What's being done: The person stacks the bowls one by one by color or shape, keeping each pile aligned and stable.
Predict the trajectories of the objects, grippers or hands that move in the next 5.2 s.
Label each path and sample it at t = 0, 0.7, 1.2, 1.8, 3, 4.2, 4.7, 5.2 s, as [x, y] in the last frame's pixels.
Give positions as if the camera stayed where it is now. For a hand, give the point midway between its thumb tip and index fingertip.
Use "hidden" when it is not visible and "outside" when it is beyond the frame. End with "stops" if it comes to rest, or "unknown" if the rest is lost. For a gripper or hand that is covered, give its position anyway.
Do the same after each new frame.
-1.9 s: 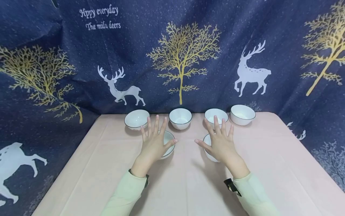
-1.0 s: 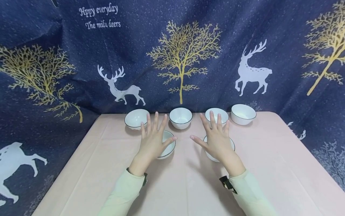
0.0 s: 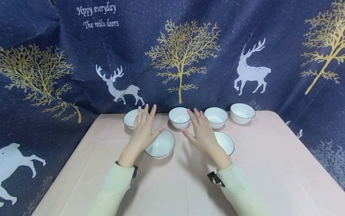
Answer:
left hand: [159, 116] [142, 111] [134, 111] [124, 112] [121, 122] [125, 123] stops
right hand: [184, 120] [173, 123] [169, 126] [170, 129] [171, 134] stops

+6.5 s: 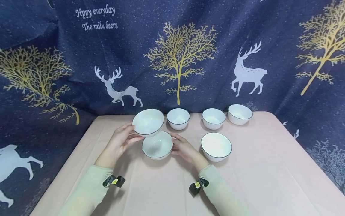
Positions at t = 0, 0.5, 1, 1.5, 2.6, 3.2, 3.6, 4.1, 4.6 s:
white bowl with dark rim: [148, 123] [150, 129] [152, 134] [154, 137] [155, 140] stops
left hand: [134, 126] [136, 131] [136, 135] [137, 137] [139, 137] [142, 139] stops

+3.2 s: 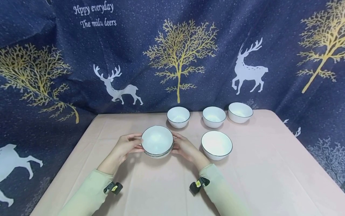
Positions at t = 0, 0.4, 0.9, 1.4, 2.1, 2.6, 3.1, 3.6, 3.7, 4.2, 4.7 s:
left hand: [141, 138] [142, 139] [142, 139] [142, 140] [140, 138] [139, 135] [143, 132] [153, 129] [155, 128] [167, 124] [181, 123]
right hand: [170, 135] [171, 135] [171, 135] [171, 135] [173, 136] [175, 134] [179, 130] [188, 125] [190, 124] [202, 122] [217, 121]

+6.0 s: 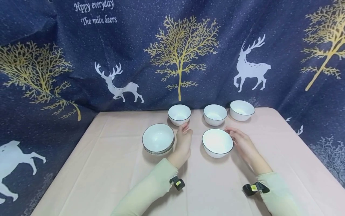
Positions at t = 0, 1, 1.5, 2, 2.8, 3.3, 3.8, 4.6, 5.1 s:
white bowl with dark rim: [180, 115] [180, 115] [179, 115] [179, 114] [180, 114] [183, 114] [189, 115] [197, 118] [200, 120]
left hand: [188, 127] [181, 124] [177, 121] [175, 122] [175, 122] [176, 122] [182, 123] [189, 125] [191, 127]

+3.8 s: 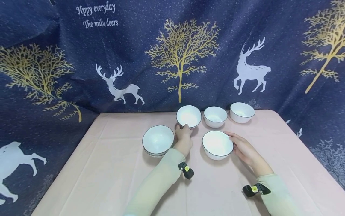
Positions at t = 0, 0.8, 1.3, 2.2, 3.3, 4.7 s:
white bowl with dark rim: [189, 117] [197, 120] [200, 121] [213, 130] [219, 138] [218, 141]
left hand: [182, 125] [189, 127] [192, 128] [201, 134] [205, 137] [203, 139]

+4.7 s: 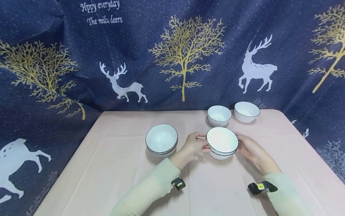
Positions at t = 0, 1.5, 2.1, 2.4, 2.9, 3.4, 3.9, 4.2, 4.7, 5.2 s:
right hand: [234, 133] [234, 121] [234, 116] [231, 116] [229, 116] [228, 115] [228, 114] [229, 115] [233, 111] [236, 109]

